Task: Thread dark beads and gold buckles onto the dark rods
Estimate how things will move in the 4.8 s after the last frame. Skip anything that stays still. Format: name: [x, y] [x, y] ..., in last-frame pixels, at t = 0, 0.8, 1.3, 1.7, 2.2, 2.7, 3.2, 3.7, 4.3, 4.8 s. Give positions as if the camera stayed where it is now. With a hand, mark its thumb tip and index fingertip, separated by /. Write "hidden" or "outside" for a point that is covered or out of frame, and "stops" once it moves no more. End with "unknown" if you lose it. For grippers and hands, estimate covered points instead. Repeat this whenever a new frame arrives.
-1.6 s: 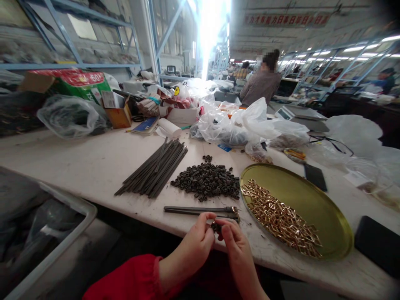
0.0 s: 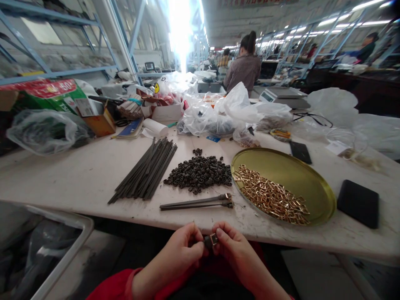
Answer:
dark strap with gold buckle: [208, 242] [208, 251] [205, 265] [208, 264] [212, 257] [213, 264] [204, 202] [187, 203] stops
dark flat strap: hidden hidden hidden hidden hidden hidden hidden hidden [197, 202] [193, 218]
left hand: [203, 247]/[202, 245] [204, 253]/[206, 249] [199, 270]/[221, 255] [202, 266]/[223, 252] [210, 261]/[209, 273] [211, 267]/[212, 280] [204, 203]/[204, 207] [164, 172]/[162, 170] [175, 208]/[180, 210] [197, 213]/[203, 211]
right hand: [217, 230]/[215, 233] [214, 244]/[218, 248] [214, 254]/[219, 260] [215, 256]/[215, 260] [218, 255]/[212, 253] [218, 261]/[209, 252] [215, 208]/[215, 196] [214, 204]/[215, 189] [235, 191]/[230, 185] [222, 178]/[221, 179]

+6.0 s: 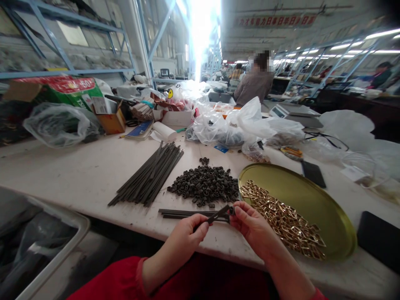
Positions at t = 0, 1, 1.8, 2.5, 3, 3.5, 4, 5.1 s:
dark flat strap: [209, 220] [219, 238] [216, 227] [202, 236] [201, 238] [202, 241] [206, 248] [212, 248]
gold buckle: hidden hidden [254, 198] [217, 244] [214, 243] [216, 249] [220, 255] [229, 241]
dark loop bead: [231, 210] [218, 238] hidden hidden hidden hidden hidden hidden
left hand: [208, 225]/[211, 230] [216, 242]/[213, 257] [213, 229]/[214, 242] [213, 241]/[210, 248] [210, 243]/[211, 248] [213, 247]/[209, 256] [216, 256]/[210, 266] [205, 252]/[203, 266]
right hand: [235, 209]/[234, 209] [226, 233]/[225, 236] [259, 199]/[257, 200] [223, 247]/[218, 229] [216, 242]/[217, 230] [216, 250]/[216, 248] [215, 259]/[216, 252] [232, 242]/[230, 230]

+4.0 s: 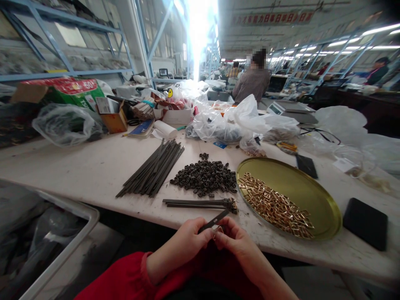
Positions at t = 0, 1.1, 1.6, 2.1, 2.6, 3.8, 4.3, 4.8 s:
dark flat strap: [206, 226] [211, 225] [206, 233] [213, 226] [216, 230] [213, 244] [215, 238] [211, 234]
gold buckle: [218, 230] [226, 219] [214, 232] [213, 228] [215, 230] [219, 244] [219, 237] [219, 237]
left hand: [215, 231]/[210, 240] [206, 228]/[204, 241] [215, 236]/[216, 241] [215, 227]/[209, 234] [215, 231]/[210, 240] [218, 246]/[218, 256] [217, 239]/[217, 250] [213, 238]/[215, 230]
right hand: [214, 232]/[215, 228] [229, 219]/[228, 211] [216, 225]/[216, 231] [218, 222]/[218, 224] [228, 234]/[218, 229] [221, 250]/[222, 249] [222, 244]/[221, 241] [221, 235]/[219, 228]

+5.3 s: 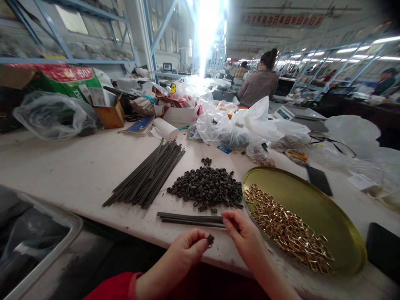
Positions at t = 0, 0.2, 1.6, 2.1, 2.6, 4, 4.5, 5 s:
dark flat strap: [208, 241] [204, 233] hidden hidden [219, 266] outside outside outside
gold buckle: [211, 241] [207, 233] hidden hidden [236, 258] [240, 299] outside outside
left hand: [211, 241]/[211, 248] [206, 234]/[206, 239] unknown
right hand: [221, 220]/[218, 219] [218, 210]/[214, 213] unknown

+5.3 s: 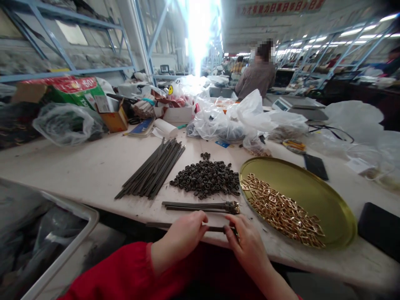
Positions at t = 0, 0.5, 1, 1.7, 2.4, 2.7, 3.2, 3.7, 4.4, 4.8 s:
dark flat strap: [209, 228] [193, 212] stops
dark flat strap: hidden hidden hidden [199, 230] [198, 237] [202, 253] [213, 230] [217, 228] [223, 224] [229, 215]
dark loop bead: hidden hidden hidden hidden [238, 197] [235, 214] [230, 220] [226, 226] [220, 225] [226, 215]
left hand: [211, 230]/[210, 232] [172, 172]/[170, 172] [172, 172]/[169, 170] [208, 221]/[213, 224] [211, 225]/[217, 224] [212, 246]/[224, 237] [212, 233]/[214, 244] [213, 231]/[212, 245] [218, 228]/[218, 235] [226, 217]/[230, 202]
right hand: [227, 230]/[223, 218] [220, 220]/[221, 203] [225, 222]/[227, 205] [238, 195]/[236, 196] [240, 197]/[235, 193] [237, 214]/[238, 211] [234, 221]/[233, 215] [228, 227]/[226, 217] [224, 225]/[224, 222] [229, 214]/[225, 210]

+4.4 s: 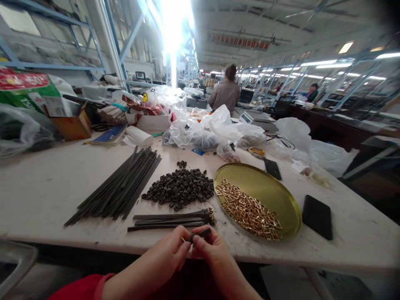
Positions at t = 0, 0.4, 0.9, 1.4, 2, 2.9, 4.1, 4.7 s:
dark flat strap: [195, 237] [202, 225] [202, 232] [203, 267] [202, 261] [188, 238] [177, 237] [178, 244]
gold buckle: hidden hidden hidden hidden hidden [221, 209] [187, 238] [188, 245]
dark loop bead: [192, 238] [199, 226] [201, 234] [200, 267] [197, 264] hidden hidden hidden
left hand: [190, 242]/[191, 250] [199, 228]/[203, 211] [198, 234]/[204, 216] [195, 271]/[210, 238] [194, 271]/[205, 243] [191, 242]/[187, 254] [188, 239]/[183, 249] [187, 246]/[187, 253]
right hand: [195, 238]/[196, 234] [201, 224]/[198, 221] [204, 234]/[199, 228] [198, 272]/[204, 275] [200, 264]/[202, 266] [224, 213]/[224, 215] [189, 237]/[191, 228] [185, 243]/[186, 235]

